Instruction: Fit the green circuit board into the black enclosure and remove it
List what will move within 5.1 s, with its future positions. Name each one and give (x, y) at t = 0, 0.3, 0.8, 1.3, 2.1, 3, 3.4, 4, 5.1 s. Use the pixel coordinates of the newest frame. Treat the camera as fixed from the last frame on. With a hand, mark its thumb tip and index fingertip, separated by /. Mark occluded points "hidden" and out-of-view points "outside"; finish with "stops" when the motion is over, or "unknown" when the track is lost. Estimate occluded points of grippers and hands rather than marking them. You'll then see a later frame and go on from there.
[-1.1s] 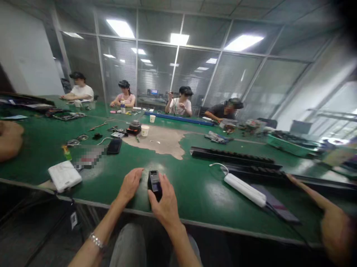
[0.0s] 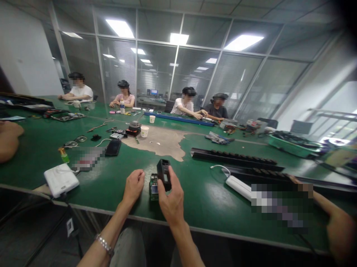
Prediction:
black plastic enclosure: (164, 174) (167, 185) (167, 186) (157, 179) (154, 187) (166, 185) (157, 180) (155, 187) (166, 185)
right hand: (162, 182)/(170, 168) (166, 189)/(172, 176) (167, 192)/(172, 179) (155, 184)/(159, 172) (152, 194)/(158, 181) (166, 189)/(170, 178) (155, 184)/(160, 173) (154, 194)/(161, 180) (168, 191)/(171, 179)

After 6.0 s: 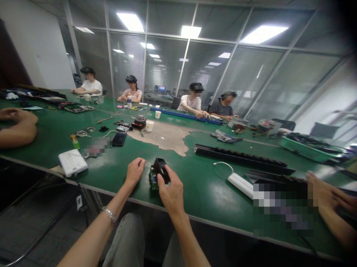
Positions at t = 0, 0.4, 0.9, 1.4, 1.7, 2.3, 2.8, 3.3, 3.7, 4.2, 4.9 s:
black plastic enclosure: (162, 171) (153, 175) (154, 177) (163, 167) (171, 174) (169, 177) (160, 171) (155, 178) (154, 176) (170, 174) (167, 176)
right hand: (162, 176)/(165, 166) (152, 180)/(156, 169) (152, 184)/(159, 170) (161, 173)/(168, 162) (170, 178)/(176, 168) (169, 183)/(174, 172) (161, 174)/(164, 165) (152, 185)/(158, 171) (152, 181)/(156, 170) (171, 178)/(174, 168) (170, 183)/(172, 170)

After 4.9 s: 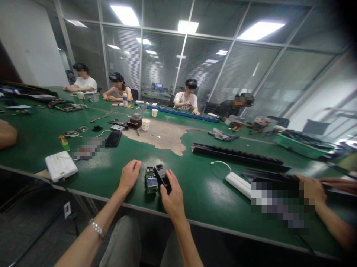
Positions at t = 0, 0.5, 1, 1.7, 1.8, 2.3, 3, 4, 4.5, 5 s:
black plastic enclosure: (162, 178) (162, 170) (148, 176) (148, 179) (148, 177) (164, 176) (163, 178) (149, 175) (147, 178) (147, 180)
right hand: (165, 185)/(167, 171) (163, 177)/(168, 166) (147, 180)/(152, 169) (146, 185)/(151, 171) (146, 181)/(152, 168) (164, 180)/(169, 168) (164, 184)/(167, 169) (146, 178)/(153, 167) (143, 184)/(152, 168) (146, 182)/(152, 169)

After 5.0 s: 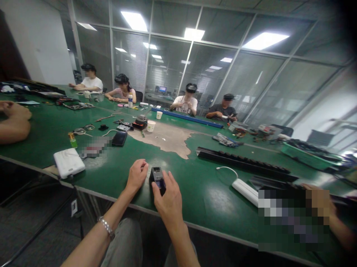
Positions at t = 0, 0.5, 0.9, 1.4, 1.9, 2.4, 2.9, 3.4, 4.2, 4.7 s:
black plastic enclosure: (157, 181) (158, 180) (175, 170) (173, 182) (173, 182) (162, 177) (157, 180) (158, 182) (174, 180) (173, 184)
right hand: (156, 183)/(162, 171) (155, 187)/(162, 172) (172, 175)/(180, 163) (172, 188)/(180, 174) (173, 189)/(181, 177) (161, 180)/(169, 169) (154, 186)/(164, 173) (153, 188)/(168, 176) (171, 185)/(181, 175) (170, 190)/(181, 177)

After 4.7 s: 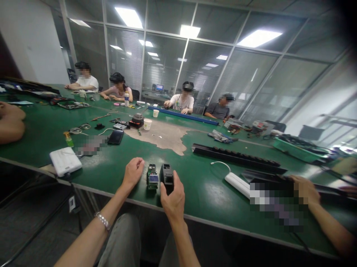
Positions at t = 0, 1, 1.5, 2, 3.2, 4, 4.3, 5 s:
black plastic enclosure: (167, 178) (154, 174) (152, 178) (153, 174) (166, 176) (154, 168) (152, 173) (152, 175)
right hand: (165, 183)/(175, 171) (152, 177)/(160, 165) (151, 187)/(160, 171) (151, 179)/(159, 167) (166, 182)/(173, 172) (153, 172)/(159, 163) (150, 178)/(157, 167) (149, 180)/(159, 168)

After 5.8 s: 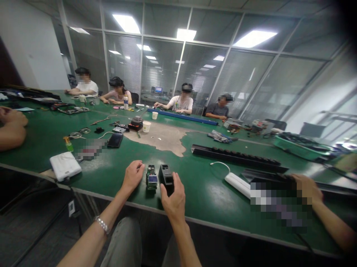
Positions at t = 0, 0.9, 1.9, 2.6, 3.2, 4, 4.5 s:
black plastic enclosure: (166, 179) (155, 172) (151, 179) (167, 178) (164, 179) (154, 171) (150, 178)
right hand: (165, 185)/(174, 173) (154, 177)/(160, 166) (149, 186)/(159, 173) (166, 183)/(174, 173) (164, 185)/(171, 174) (152, 175)/(160, 165) (150, 183)/(156, 171)

